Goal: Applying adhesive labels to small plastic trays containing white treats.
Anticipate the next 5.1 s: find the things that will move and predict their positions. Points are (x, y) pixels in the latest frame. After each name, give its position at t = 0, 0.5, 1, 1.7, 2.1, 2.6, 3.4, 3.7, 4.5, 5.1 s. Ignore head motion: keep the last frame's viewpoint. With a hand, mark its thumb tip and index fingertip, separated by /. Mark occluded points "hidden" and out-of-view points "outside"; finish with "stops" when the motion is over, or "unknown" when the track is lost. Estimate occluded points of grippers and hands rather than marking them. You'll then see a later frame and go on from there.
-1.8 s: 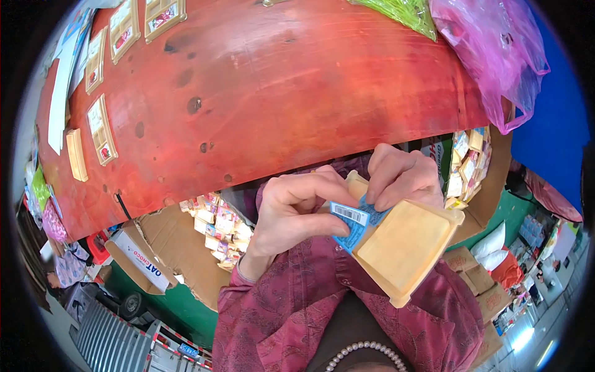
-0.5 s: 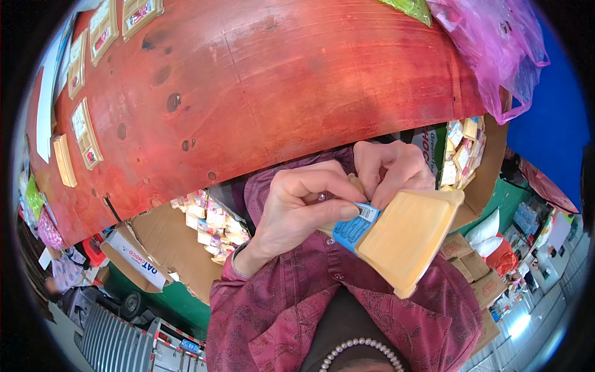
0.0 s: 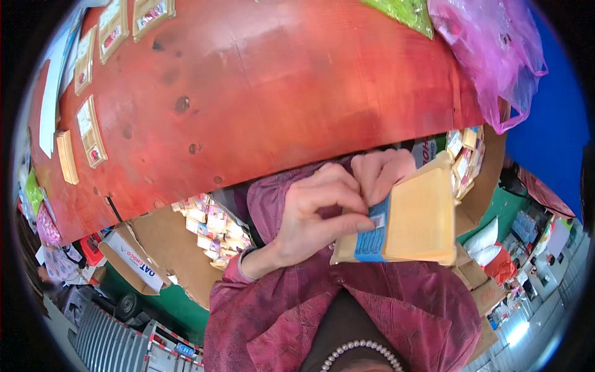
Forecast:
beige plastic tray of white treats: (404, 219) (327, 150) (193, 248) hidden hidden hidden hidden hidden hidden hidden
blue adhesive label: (374, 232) (326, 175) (196, 250) hidden hidden hidden hidden hidden hidden hidden
yellow label backing sheet: hidden hidden hidden hidden (373, 38) (345, 64) (348, 62) (348, 66) (355, 61) (352, 62)
blue adhesive label: hidden hidden hidden hidden (375, 37) (317, 80) (351, 64) (358, 61) (361, 72) (355, 72)
purple adhesive label: hidden hidden hidden hidden outside (353, 13) (351, 16) (352, 14) (359, 29) (356, 32)
left hand: (364, 220)/(360, 209) (324, 187)/(327, 158) (192, 251)/(190, 240) (153, 226)/(155, 207) (278, 46)/(319, 36) (311, 125)/(312, 84) (310, 105)/(301, 84) (324, 124)/(306, 89) (320, 127)/(317, 107) (321, 125)/(318, 111)
right hand: (402, 207)/(376, 206) (333, 186)/(330, 160) (363, 90)/(359, 65) unknown

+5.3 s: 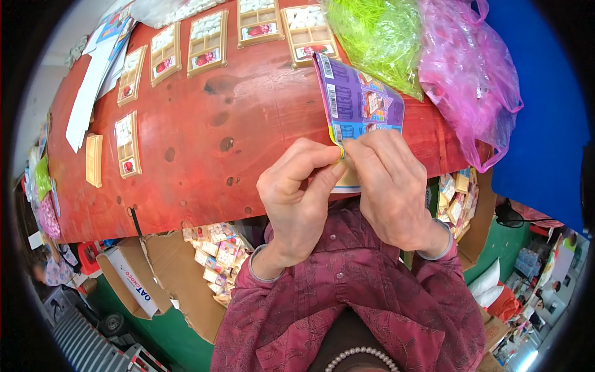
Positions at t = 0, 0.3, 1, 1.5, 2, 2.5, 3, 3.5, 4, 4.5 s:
yellow label backing sheet: (362, 125) (362, 122) (400, 61) (439, 46) (438, 57) stops
blue adhesive label: (363, 131) (363, 128) (518, 177) (489, 185) (463, 159) (457, 169) (451, 148) (342, 161) (321, 163) (316, 152)
beige plastic tray of white treats: (310, 34) (310, 34) (310, 34) (310, 34) (310, 34) (306, 87) (319, 134) stops
purple adhesive label: (365, 104) (366, 100) (417, 19) (451, 29) stops
left hand: (339, 165)/(337, 155) (338, 162)/(336, 152) (349, 63)/(352, 45) (391, 3)/outside (311, 39)/(304, 31) (339, 93)/(319, 54) (378, 213)/(364, 137) (333, 183)/(316, 144) (284, 160)/(276, 154) (282, 153)/(276, 154)
right hand: (358, 166)/(352, 142) (356, 158)/(356, 140) (538, 201)/(541, 184) (523, 192)/(523, 178) (503, 160)/(501, 144) (496, 166)/(493, 150) (476, 155)/(472, 156) (368, 174)/(383, 140) (356, 165)/(361, 148) (343, 145)/(353, 131)

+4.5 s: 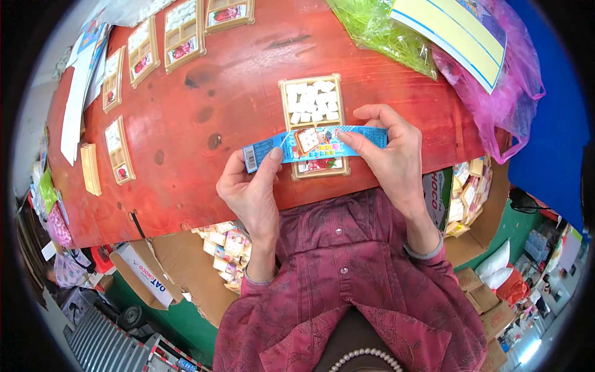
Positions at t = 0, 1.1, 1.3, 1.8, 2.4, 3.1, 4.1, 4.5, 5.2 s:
yellow label backing sheet: (453, 33) (453, 33) (453, 33) (453, 33) (453, 33) (453, 33) (453, 33) (453, 33) (452, 7)
blue adhesive label: (314, 144) (297, 202) (296, 208) (296, 211) (352, 221) (364, 240) (369, 252) (365, 210) hidden
beige plastic tray of white treats: (314, 126) (292, 186) (290, 193) (282, 198) (370, 248) (387, 260) (391, 259) (378, 231) hidden
purple adhesive label: (474, 13) (474, 13) (474, 13) (474, 13) (474, 13) (474, 13) (474, 13) (474, 13) outside
left hand: (275, 149)/(268, 149) (265, 216)/(258, 219) (267, 223)/(262, 215) (283, 229)/(273, 204) (332, 252)/(327, 230) (359, 242)/(356, 230) (347, 225)/(347, 220) (366, 262)/(355, 218) (213, 259)/(203, 258)
right hand: (345, 135)/(357, 117) (319, 192)/(331, 174) (316, 198)/(328, 179) (319, 196)/(343, 170) (369, 224)/(358, 214) (399, 243)/(382, 233) (387, 242)/(376, 236) (363, 216)/(359, 205) (461, 62)/(464, 27)

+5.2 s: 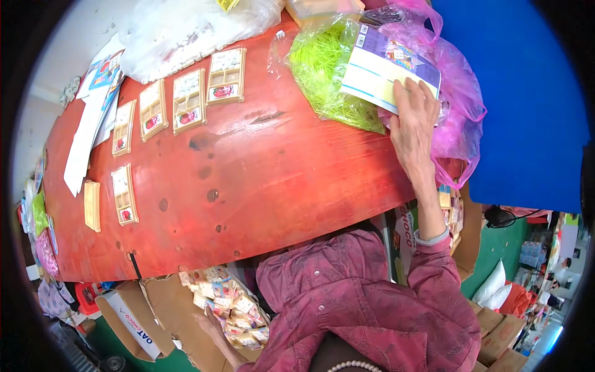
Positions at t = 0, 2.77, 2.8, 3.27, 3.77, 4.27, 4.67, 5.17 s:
yellow label backing sheet: (390, 71) (359, 199) (359, 200) (355, 199) (357, 199) (356, 199) (358, 200) (361, 197)
purple adhesive label: (399, 54) (363, 172) (361, 172) (356, 171) (358, 173) (358, 174) (357, 174) (363, 171)
right hand: (403, 115)/(401, 86) (358, 204)/(359, 194) (358, 203)/(358, 193) (357, 202)/(356, 193) (361, 204)/(359, 195) (357, 206)/(360, 197) (358, 201)/(357, 194) (358, 193)/(360, 186)

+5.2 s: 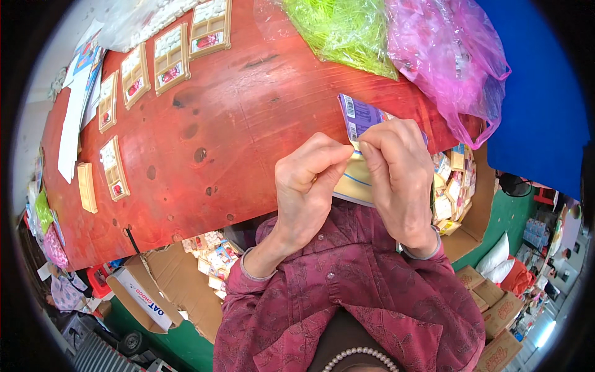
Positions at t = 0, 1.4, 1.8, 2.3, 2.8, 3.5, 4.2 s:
yellow label backing sheet: (372, 152) (390, 13) stops
purple adhesive label: (374, 117) (474, 148) (449, 167) (436, 175) (294, 181) (264, 167) (266, 160)
beige plastic tray of white treats: (210, 26) (208, 28) (242, 71) (264, 147) stops
left hand: (346, 165)/(352, 155) (222, 29)/(201, 16) (258, 86)/(239, 59) (288, 168)/(250, 134) (322, 223)/(295, 173) (237, 172)/(231, 157) (239, 162)/(236, 158)
right hand: (367, 146)/(370, 137) (505, 151)/(502, 133) (495, 154)/(491, 131) (492, 143)/(486, 119) (314, 225)/(304, 185) (294, 165)/(299, 156) (291, 152)/(304, 151)

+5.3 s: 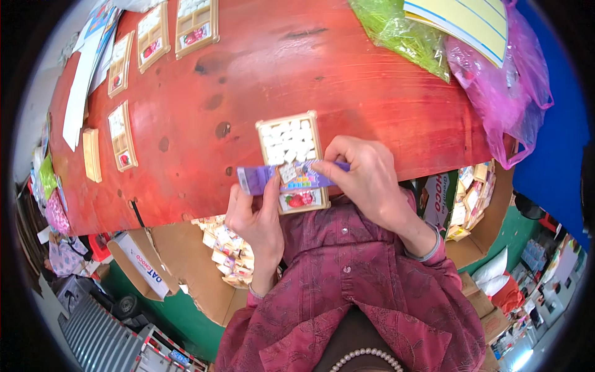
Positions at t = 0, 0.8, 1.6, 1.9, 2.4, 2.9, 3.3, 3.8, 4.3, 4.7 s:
purple adhesive label: (295, 177) (277, 214) (332, 239) (359, 249) (370, 245) (395, 239) (399, 234) (399, 231) (396, 230) (410, 232)
beige plastic tray of white treats: (293, 162) (267, 200) (355, 221) (395, 243) (400, 250) (419, 234) (424, 226) (425, 223) (421, 226) (437, 219)
left hand: (274, 178)/(266, 179) (258, 224)/(244, 214) (284, 227)/(280, 212) (348, 250)/(352, 238) (370, 240)/(365, 204) (389, 236)/(387, 205) (387, 230)/(384, 201) (386, 227)/(383, 200) (390, 223)/(387, 204) (383, 233)/(384, 215)
right hand: (321, 163)/(337, 161) (302, 208)/(306, 186) (344, 218)/(336, 207) (395, 219)/(373, 218) (395, 231)/(375, 226) (411, 203)/(396, 220) (413, 204)/(405, 212) (417, 201)/(410, 209) (411, 209)/(402, 214) (412, 206)/(409, 211)

